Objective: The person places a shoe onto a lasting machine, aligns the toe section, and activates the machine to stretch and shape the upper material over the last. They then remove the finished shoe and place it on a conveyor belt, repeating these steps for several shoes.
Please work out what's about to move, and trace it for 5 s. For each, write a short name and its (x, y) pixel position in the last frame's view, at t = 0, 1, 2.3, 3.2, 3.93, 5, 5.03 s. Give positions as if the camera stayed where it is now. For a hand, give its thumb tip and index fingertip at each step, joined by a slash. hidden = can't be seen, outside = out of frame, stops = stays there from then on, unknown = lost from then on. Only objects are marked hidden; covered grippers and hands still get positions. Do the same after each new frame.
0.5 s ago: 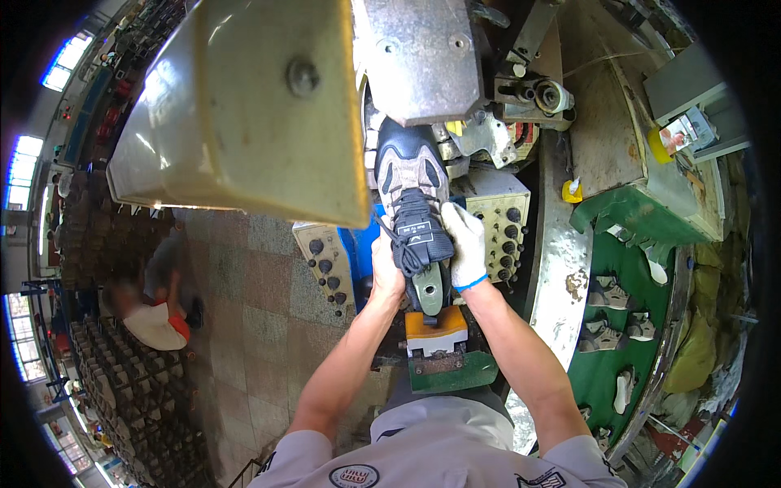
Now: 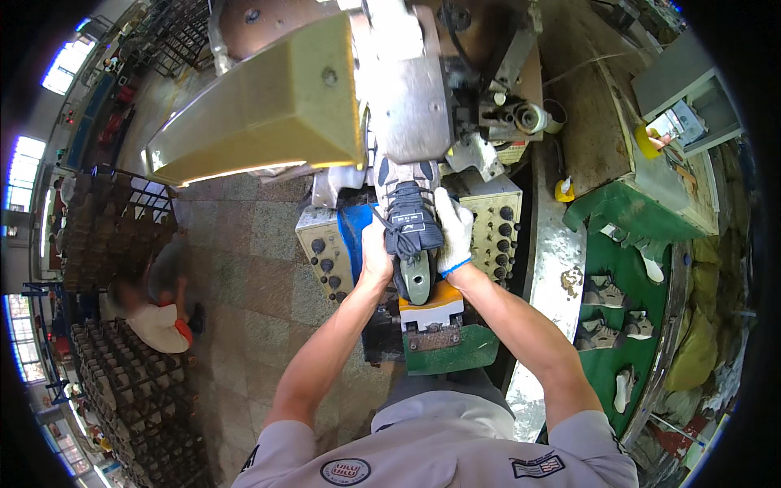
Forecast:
grey and black sneaker on a last: (411, 226) (559, 428) stops
grey and black sneaker on a last: hidden (389, 305) hidden hidden (438, 293) hidden hidden
grey and black sneaker on a last: hidden hidden (589, 426) (623, 423) (531, 295) (413, 195) (413, 194)
left hand: (384, 212)/(403, 212) (400, 335)/(383, 322) (573, 373)/(568, 361) (593, 364)/(587, 359) (449, 244)/(441, 233) (385, 216)/(402, 210) (386, 216)/(402, 210)
right hand: (441, 192)/(422, 195) (547, 291)/(532, 274) (600, 399)/(593, 410) (602, 428)/(607, 412) (525, 276)/(518, 250) (441, 203)/(431, 194) (441, 204)/(431, 195)

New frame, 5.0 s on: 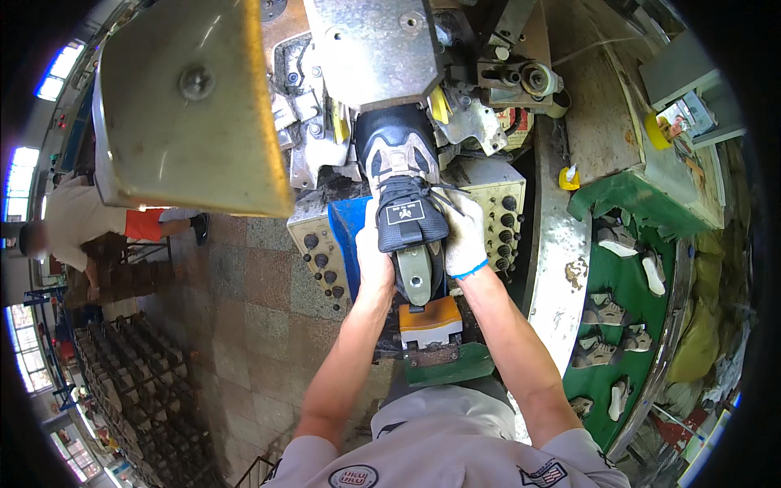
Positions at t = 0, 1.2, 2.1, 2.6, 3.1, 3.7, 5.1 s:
grey and black sneaker on a last: hidden (393, 275) (399, 383) (569, 315) stops
grey and black sneaker on a last: (404, 195) (395, 228) (395, 228) (395, 228) (614, 351) (605, 472) hidden
grey and black sneaker on a last: (594, 353) (594, 353) (594, 353) (594, 353) (594, 353) (587, 362) (412, 213)
left hand: (377, 213)/(395, 205) (398, 286)/(373, 277) (380, 410)/(377, 379) (380, 228)/(366, 215) (569, 335)/(565, 318) (580, 384)/(577, 375) (352, 208)/(344, 181)
right hand: (437, 199)/(426, 188) (516, 228)/(502, 211) (429, 447)/(457, 358) (571, 320)/(572, 314) (555, 368)/(550, 367) (586, 354)/(579, 366) (455, 203)/(438, 181)

